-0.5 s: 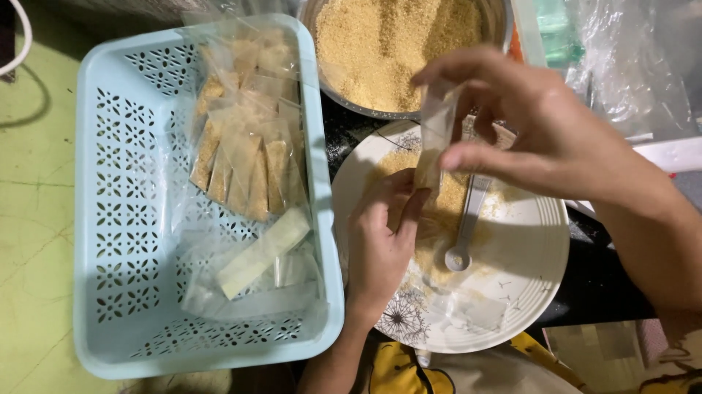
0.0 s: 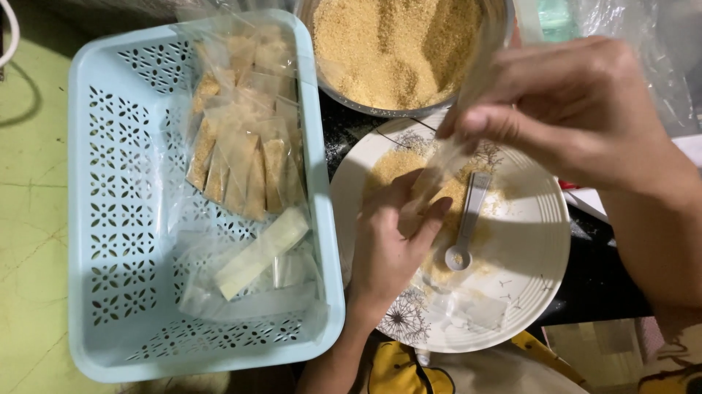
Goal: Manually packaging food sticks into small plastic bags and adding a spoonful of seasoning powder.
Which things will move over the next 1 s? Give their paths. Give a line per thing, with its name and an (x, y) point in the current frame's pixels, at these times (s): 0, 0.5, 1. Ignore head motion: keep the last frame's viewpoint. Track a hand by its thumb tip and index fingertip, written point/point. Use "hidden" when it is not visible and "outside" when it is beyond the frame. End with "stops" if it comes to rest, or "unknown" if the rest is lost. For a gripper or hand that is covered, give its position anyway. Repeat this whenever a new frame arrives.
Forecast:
left hand: (449, 203)/(434, 171) (395, 209)/(409, 155) (416, 202)/(426, 190)
right hand: (463, 127)/(461, 140) (469, 137)/(463, 138) (439, 151)/(439, 156)

